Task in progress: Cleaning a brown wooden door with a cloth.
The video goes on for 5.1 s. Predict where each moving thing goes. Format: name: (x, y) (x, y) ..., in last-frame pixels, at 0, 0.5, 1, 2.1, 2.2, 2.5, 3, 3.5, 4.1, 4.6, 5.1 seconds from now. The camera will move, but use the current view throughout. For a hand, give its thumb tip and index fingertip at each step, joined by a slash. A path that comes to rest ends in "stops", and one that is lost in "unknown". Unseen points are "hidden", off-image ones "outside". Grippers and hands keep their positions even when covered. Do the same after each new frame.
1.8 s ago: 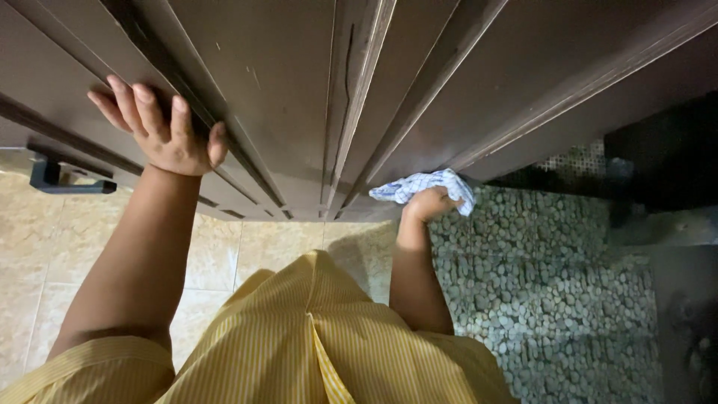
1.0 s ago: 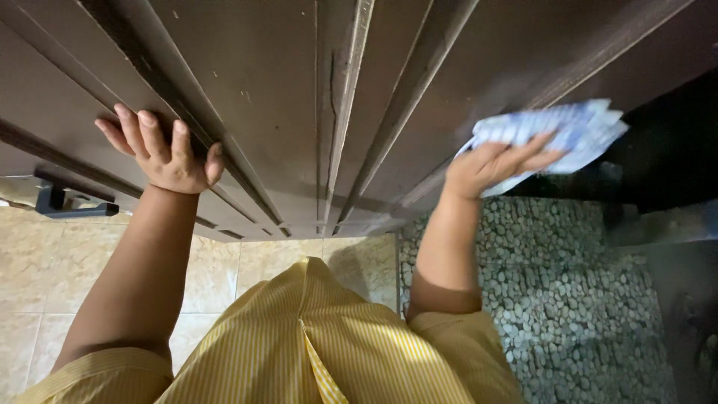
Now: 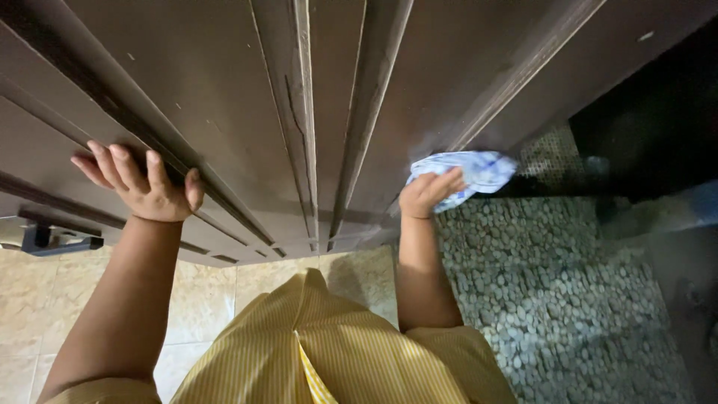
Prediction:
blue and white checked cloth: (462, 176) (491, 129) (515, 124) (532, 134) (594, 84) (482, 164) (639, 20) (452, 186) (416, 203) (439, 95) (512, 32)
left hand: (190, 176)/(152, 153) (239, 195)/(220, 165) (273, 191)/(250, 157) (269, 190)/(249, 159) (267, 188)/(247, 156) (268, 185)/(245, 153) (266, 185)/(245, 153) (268, 183)/(247, 150) (269, 182)/(251, 153) stops
right hand: (437, 169)/(469, 162) (434, 145)/(469, 114) (458, 139)/(504, 114) (485, 128)/(537, 120) (527, 81)/(602, 65) (439, 162)/(478, 157) (558, 12)/outside (419, 181)/(450, 183) (399, 196)/(429, 195) (367, 115)/(396, 79) (432, 22)/outside

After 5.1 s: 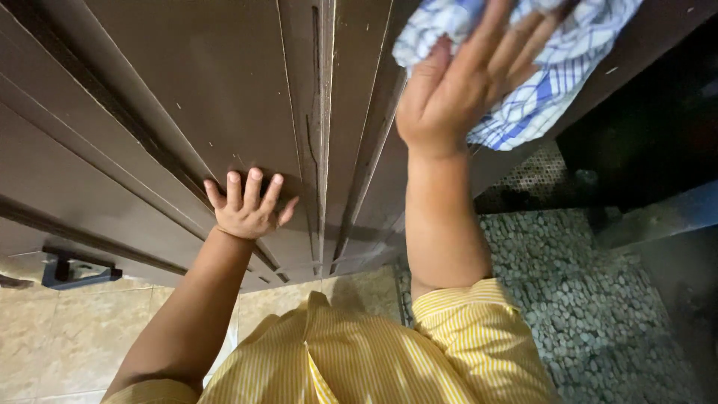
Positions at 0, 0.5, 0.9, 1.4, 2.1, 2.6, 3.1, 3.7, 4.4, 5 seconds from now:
blue and white checked cloth: (518, 56) (454, 211) (479, 181) (458, 198) (620, 47) (467, 83) (408, 190) (373, 209) (459, 182) (370, 216)
left hand: (293, 202)/(280, 175) (295, 202)/(280, 175) (296, 198)/(281, 170) (292, 196)/(280, 166) (290, 196)/(277, 169) (291, 193)/(278, 167) (289, 189)/(276, 164) (289, 190)/(278, 165) (292, 189)/(280, 163) (298, 187)/(292, 161)
right hand: (446, 50)/(505, 0) (428, 204)/(449, 197) (464, 187)/(471, 176) (452, 195)/(458, 193) (555, 45)/(614, 27) (379, 114)/(389, 77) (360, 193)/(359, 184) (332, 218)/(335, 198) (427, 174)/(454, 168) (376, 194)/(376, 205)

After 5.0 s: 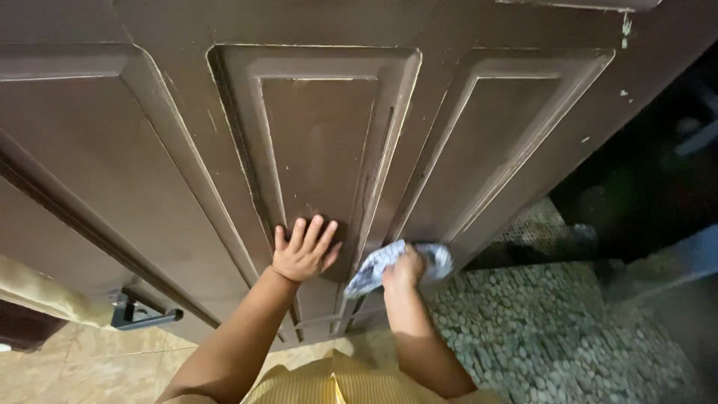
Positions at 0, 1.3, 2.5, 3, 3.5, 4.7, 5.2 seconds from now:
blue and white checked cloth: (399, 265) (282, 209) (332, 229) (337, 221) (329, 121) (375, 145) (372, 224)
left hand: (339, 244)/(335, 223) (301, 240)/(289, 210) (358, 246)/(372, 216) (370, 242)/(365, 211) (366, 156)/(366, 95) (404, 171)/(422, 122) (400, 235)/(415, 210)
right hand: (403, 244)/(404, 254) (486, 201)/(499, 177) (477, 152)/(519, 112) (471, 159)/(522, 128) (469, 163)/(518, 131) (449, 181)/(476, 149) (445, 184)/(471, 152)

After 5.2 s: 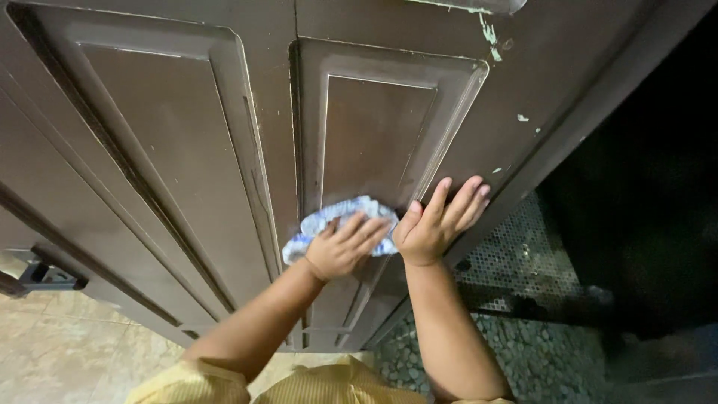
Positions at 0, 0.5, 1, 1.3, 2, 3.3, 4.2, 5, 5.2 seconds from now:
blue and white checked cloth: (342, 227) (353, 219) (396, 103) (367, 79) (382, 105) (417, 23) outside (322, 1) (533, 32)
left hand: (369, 245)/(387, 223) (380, 241)/(394, 215) (416, 145)/(431, 82) (400, 132)/(415, 74) (404, 161)/(433, 118) (440, 90)/(451, 13) (347, 60)/outside (357, 71)/outside (501, 93)/(565, 21)

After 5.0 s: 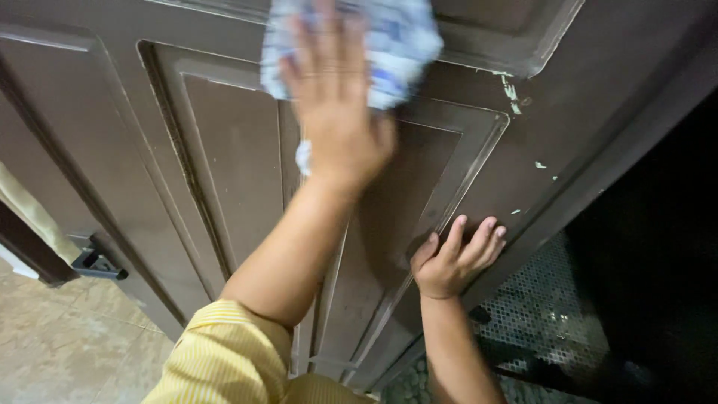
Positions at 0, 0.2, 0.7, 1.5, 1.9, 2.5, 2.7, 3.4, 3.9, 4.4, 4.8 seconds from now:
blue and white checked cloth: (350, 50) (531, 86) (312, 63) (295, 44) (345, 80) (350, 67) (184, 31) (239, 46) (147, 28) (121, 27) (150, 62)
left hand: (375, 107)/(354, 21) (503, 135)/(559, 78) (327, 106)/(313, 34) (296, 98)/(315, 19) (331, 131)/(350, 73) (339, 114)/(355, 45) (224, 69)/outside (268, 83)/(239, 13) (155, 71)/outside (186, 97)/(131, 0) (174, 83)/(160, 31)
right hand: (435, 235)/(464, 215) (434, 238)/(462, 216) (431, 239)/(461, 218) (441, 230)/(485, 214) (410, 245)/(438, 222) (413, 241)/(440, 220) (411, 243)/(439, 221) (418, 243)/(446, 221) (366, 223)/(401, 197) (343, 208)/(400, 198) (333, 213)/(387, 202)

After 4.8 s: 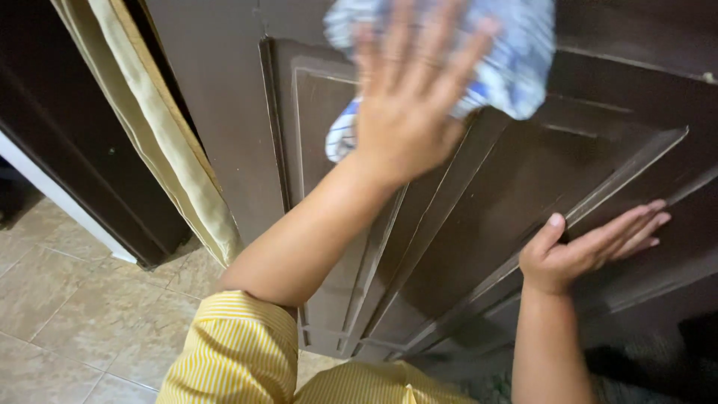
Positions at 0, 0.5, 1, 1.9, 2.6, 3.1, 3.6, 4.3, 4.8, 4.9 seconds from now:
blue and white checked cloth: (443, 56) (389, 38) (322, 34) (222, 37) (216, 50) (358, 46) (582, 100) (554, 116) (482, 187) (491, 120)
left hand: (453, 78)/(487, 23) (420, 71)/outside (369, 63)/outside (241, 15)/outside (248, 27)/outside (398, 81)/outside (560, 148)/(618, 105) (573, 173)/(595, 123) (502, 219)/(513, 189) (522, 167)/(529, 116)
right hand: (557, 213)/(646, 205) (565, 220)/(647, 213) (567, 219)/(649, 211) (576, 219)/(655, 213) (573, 222)/(655, 214) (575, 221)/(660, 212) (571, 223)/(654, 213) (653, 264)/(717, 253) (661, 271)/(715, 261) (663, 270)/outside

